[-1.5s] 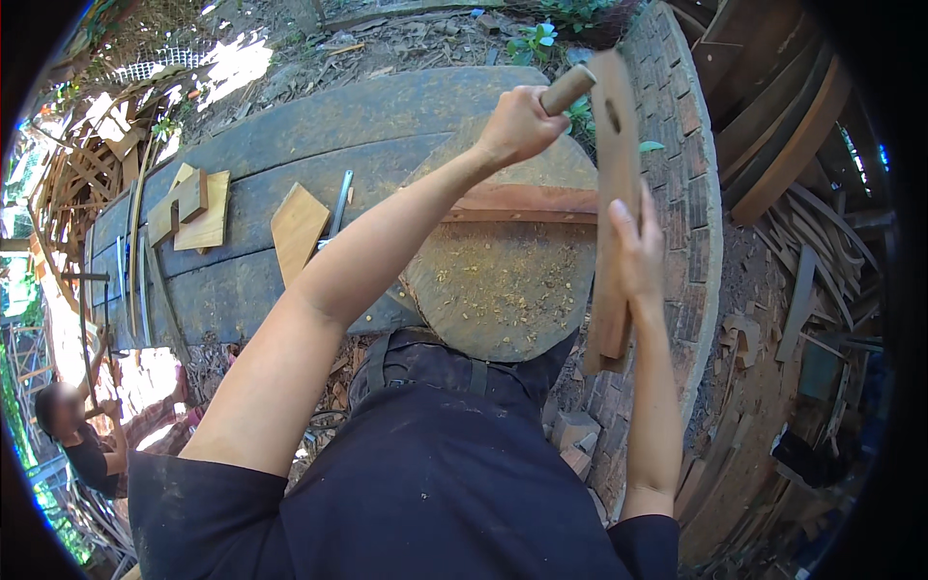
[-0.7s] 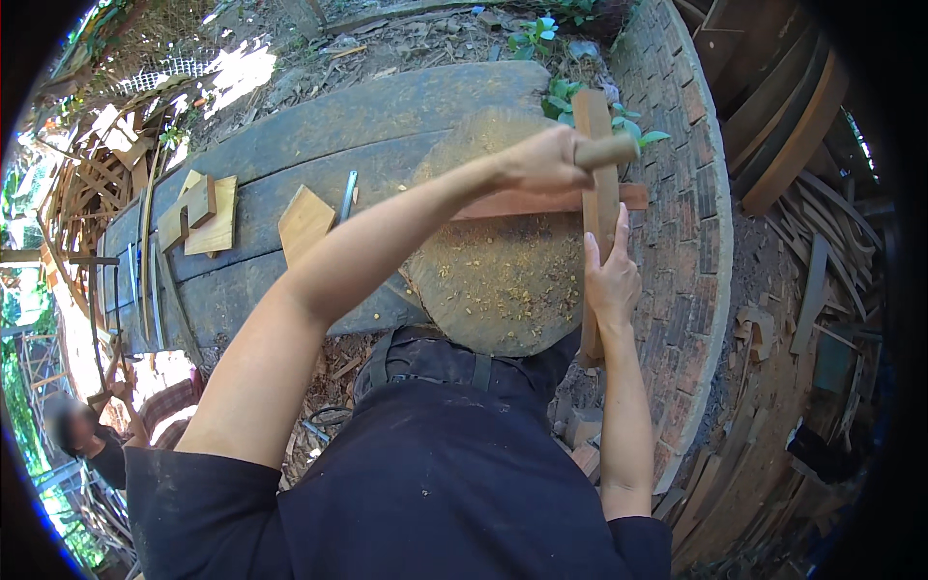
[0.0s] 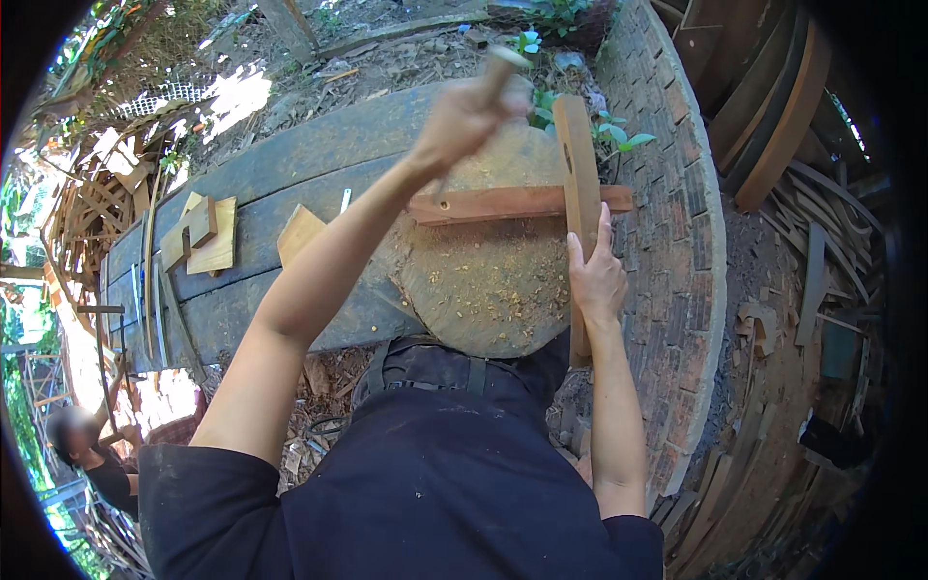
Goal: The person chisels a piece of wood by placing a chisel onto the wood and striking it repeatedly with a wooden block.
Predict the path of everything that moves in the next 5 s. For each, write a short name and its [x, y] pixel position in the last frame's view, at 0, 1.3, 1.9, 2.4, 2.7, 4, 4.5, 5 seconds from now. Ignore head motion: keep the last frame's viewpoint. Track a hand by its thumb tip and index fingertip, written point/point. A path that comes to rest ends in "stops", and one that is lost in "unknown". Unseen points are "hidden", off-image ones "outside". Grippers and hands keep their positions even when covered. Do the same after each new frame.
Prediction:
wooden-handled chisel: [476, 116] [400, 142] [446, 144] [358, 174] [347, 205] [444, 125] [476, 147] [485, 141]
long slotted wooden block: [583, 225] [585, 229] [568, 109] [565, 209] [561, 217] [562, 217] [677, 130] [550, 135]
left hand: [525, 129]/[513, 135] [432, 126]/[396, 129] [475, 130]/[437, 112] [369, 151]/[359, 161] [314, 182]/[319, 191] [476, 112]/[458, 142] [512, 162]/[502, 154] [512, 150]/[508, 156]
right hand: [574, 240]/[611, 206] [579, 239]/[611, 204] [563, 177]/[576, 63] [559, 218]/[587, 178] [557, 236]/[584, 197] [555, 235]/[587, 199] [663, 131]/[682, 69] [580, 172]/[604, 92]

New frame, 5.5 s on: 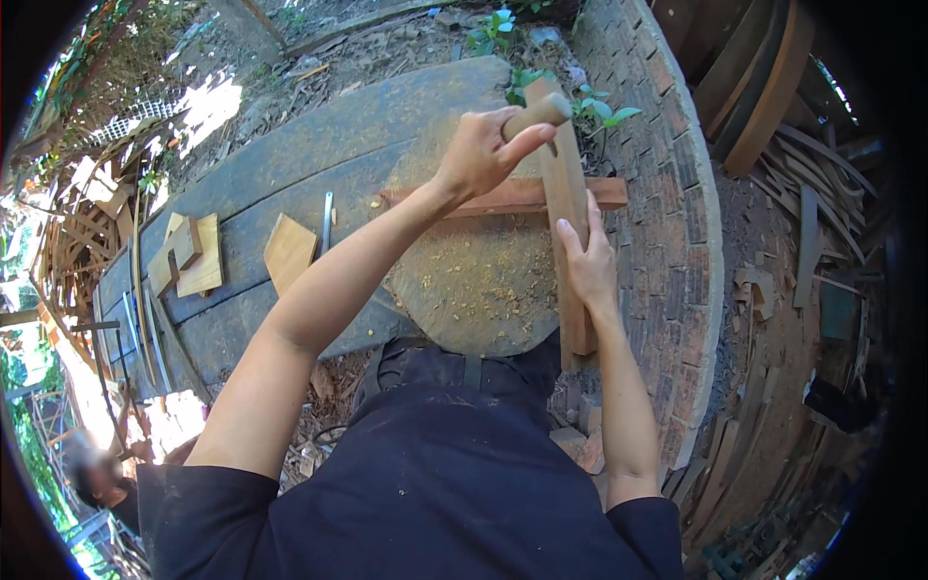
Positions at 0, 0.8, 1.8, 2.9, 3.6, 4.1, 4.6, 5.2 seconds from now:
wooden-handled chisel: [519, 128] [485, 116] [446, 101] [402, 109] [464, 127] [454, 101] [348, 185] [384, 108]
long slotted wooden block: [567, 217] [568, 211] [567, 213] [564, 206] [589, 122] [576, 188] [568, 212] [570, 212]
left hand: [550, 130]/[528, 132] [526, 125]/[512, 138] [466, 46]/[466, 89] [430, 78]/[412, 87] [497, 130]/[492, 102] [495, 104]/[479, 100] [323, 147]/[324, 163] [379, 48]/[392, 90]
right hand: [563, 221]/[590, 189] [561, 216]/[591, 182] [556, 214]/[587, 176] [555, 221]/[588, 183] [589, 165]/[591, 65] [576, 200]/[603, 154] [562, 225]/[594, 186] [562, 228]/[594, 190]

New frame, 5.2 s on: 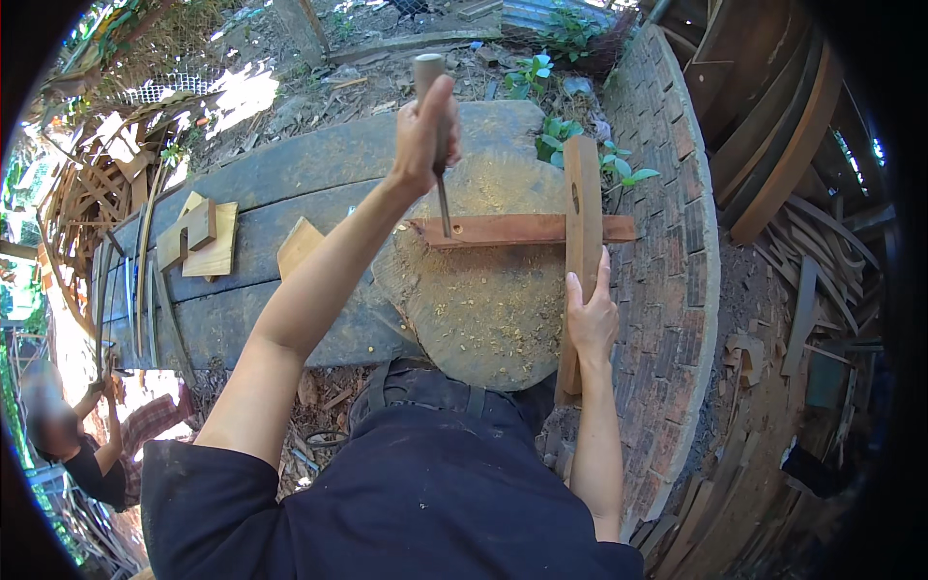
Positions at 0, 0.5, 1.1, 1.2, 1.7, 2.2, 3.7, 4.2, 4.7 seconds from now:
wooden-handled chisel: [435, 138] [488, 142] [447, 242] [445, 250] [440, 218] [497, 155] [489, 151] [523, 161] [546, 167]
long slotted wooden block: [583, 264] [583, 259] [575, 254] [560, 251] [541, 231] [545, 237] [647, 156] [680, 197] [571, 235]
left hand: [443, 80]/[445, 121] [525, 130]/[513, 135] [471, 257]/[453, 236] [479, 263]/[456, 243] [475, 224]/[459, 201] [545, 131]/[515, 122] [526, 142]/[496, 141] [551, 160]/[526, 148] [578, 167]/[557, 149]
right hand: [573, 278]/[609, 246] [573, 275]/[608, 243] [565, 270]/[602, 237] [552, 267]/[589, 231] [536, 251]/[565, 209] [537, 252]/[565, 211] [637, 184]/[652, 153] [660, 221]/[682, 135] [569, 232]/[592, 201]

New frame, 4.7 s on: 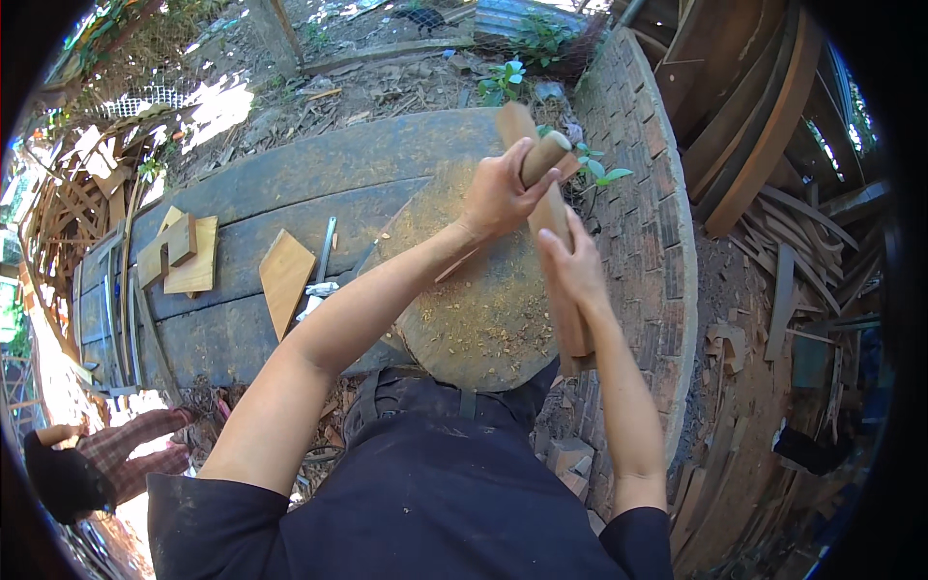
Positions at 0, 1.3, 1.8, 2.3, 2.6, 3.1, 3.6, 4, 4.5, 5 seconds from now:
wooden-handled chisel: [528, 170] [436, 237] [406, 185] [437, 151] [441, 150] [430, 153] [424, 153] [488, 193] [491, 172] [481, 160]
long slotted wooden block: [552, 235] [536, 239] [506, 224] [505, 226] [505, 225] [506, 227] [507, 229] [508, 230] [569, 162] [573, 169]
reddish wood piece: [510, 215] [496, 215] [462, 204] stops
left hand: [559, 169]/[538, 152] [479, 250]/[454, 233] [455, 184]/[433, 181] [469, 108]/[453, 117] [471, 112]/[452, 122] [459, 118]/[440, 129] [451, 116]/[434, 130] [527, 196]/[498, 173] [522, 175]/[497, 159] [517, 163]/[494, 152]
right hand: [551, 232]/[571, 202] [529, 255]/[557, 218] [504, 249]/[526, 206] stops

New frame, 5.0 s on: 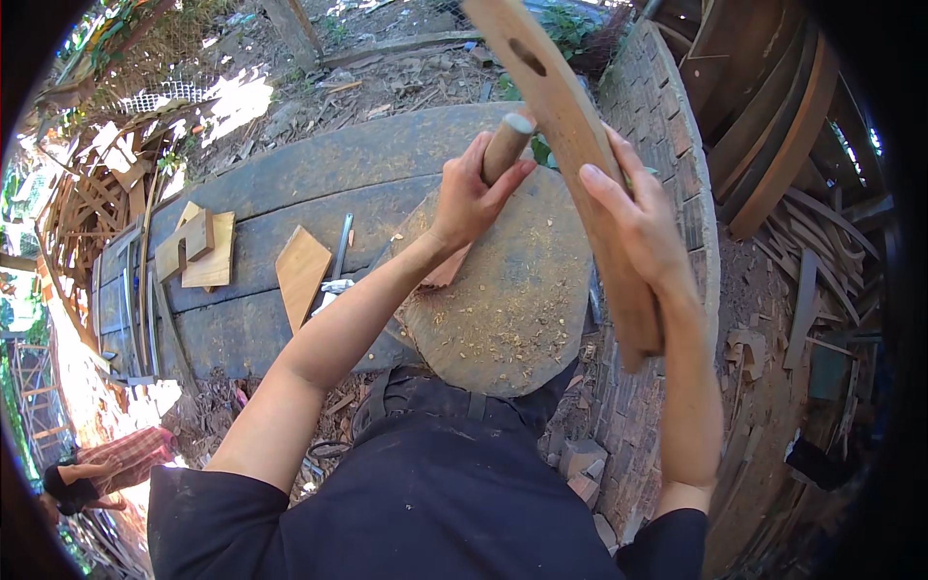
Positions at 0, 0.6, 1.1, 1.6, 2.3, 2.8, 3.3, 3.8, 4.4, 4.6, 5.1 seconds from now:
wooden-handled chisel: [496, 162] [475, 155] [524, 181] [441, 157] [443, 151] [441, 247] [466, 218] [447, 112] [428, 149] [459, 151] [478, 169]
long slotted wooden block: [592, 174] [515, 204] [521, 218] [515, 215] [509, 209] [524, 212] [562, 261] [560, 264] [556, 257] [556, 256] [680, 171]
reddish wood piece: [464, 246] [464, 246] [464, 246] [464, 246] [464, 246] [483, 203] [553, 271] stops
left hand: [534, 166]/[510, 154] [515, 124]/[499, 133] [567, 191]/[540, 189] [468, 110]/[455, 131] [479, 127]/[470, 140] [466, 266]/[450, 233] [481, 237]/[506, 223] [494, 89]/[488, 98] [448, 101]/[427, 117] [489, 126]/[462, 130] [512, 155]/[483, 158]
right hand: [585, 174]/[587, 127] [511, 225]/[533, 183] [512, 223]/[534, 182] [508, 225]/[531, 181] [503, 231]/[530, 190] [519, 218]/[543, 180] [555, 272]/[584, 236] [556, 276]/[581, 246] [551, 280]/[578, 248] [552, 278]/[581, 246] [649, 215]/[689, 111]

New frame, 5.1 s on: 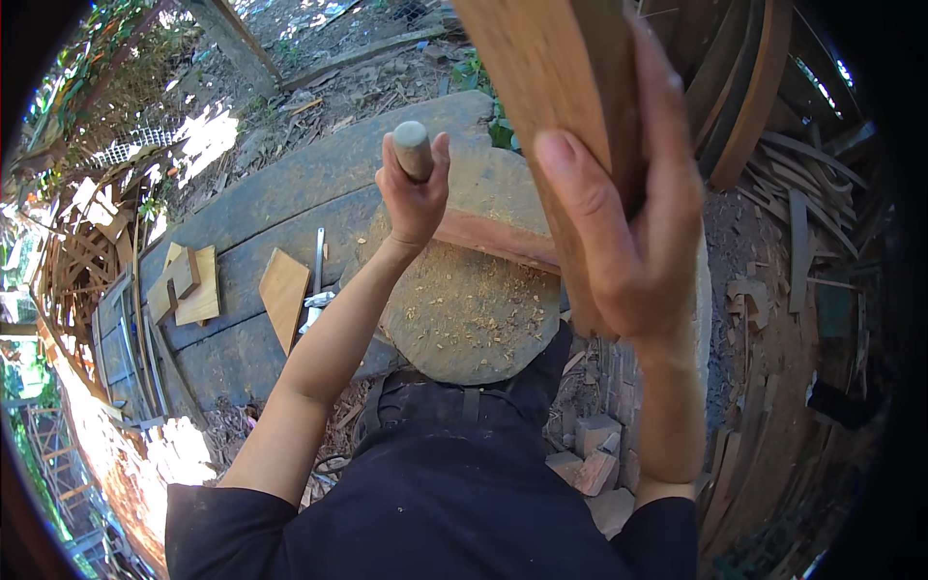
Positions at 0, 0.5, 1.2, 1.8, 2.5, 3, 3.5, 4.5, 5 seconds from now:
wooden-handled chisel: [415, 162] [372, 192] [334, 222] [363, 156] [365, 153] [386, 146] [397, 152] [320, 205] [356, 172]
long slotted wooden block: [577, 109] [407, 159] [546, 259] [543, 255] [539, 256] [538, 256] [531, 92] [532, 246] [525, 245]
left hand: [445, 143]/[419, 151] [448, 154]/[425, 136] [295, 200]/[311, 208] [374, 118]/[370, 137] [377, 112]/[367, 130] [404, 118]/[388, 129] [421, 133]/[397, 137] [310, 169]/[306, 191] [366, 131]/[364, 149]
right hand: [546, 161]/[581, 48] [467, 223]/[468, 109] [543, 279]/[571, 244] [541, 284]/[568, 242] [538, 285]/[566, 244] [538, 283]/[565, 242] [526, 155]/[563, 46] [531, 270]/[557, 227] [526, 274]/[551, 227]

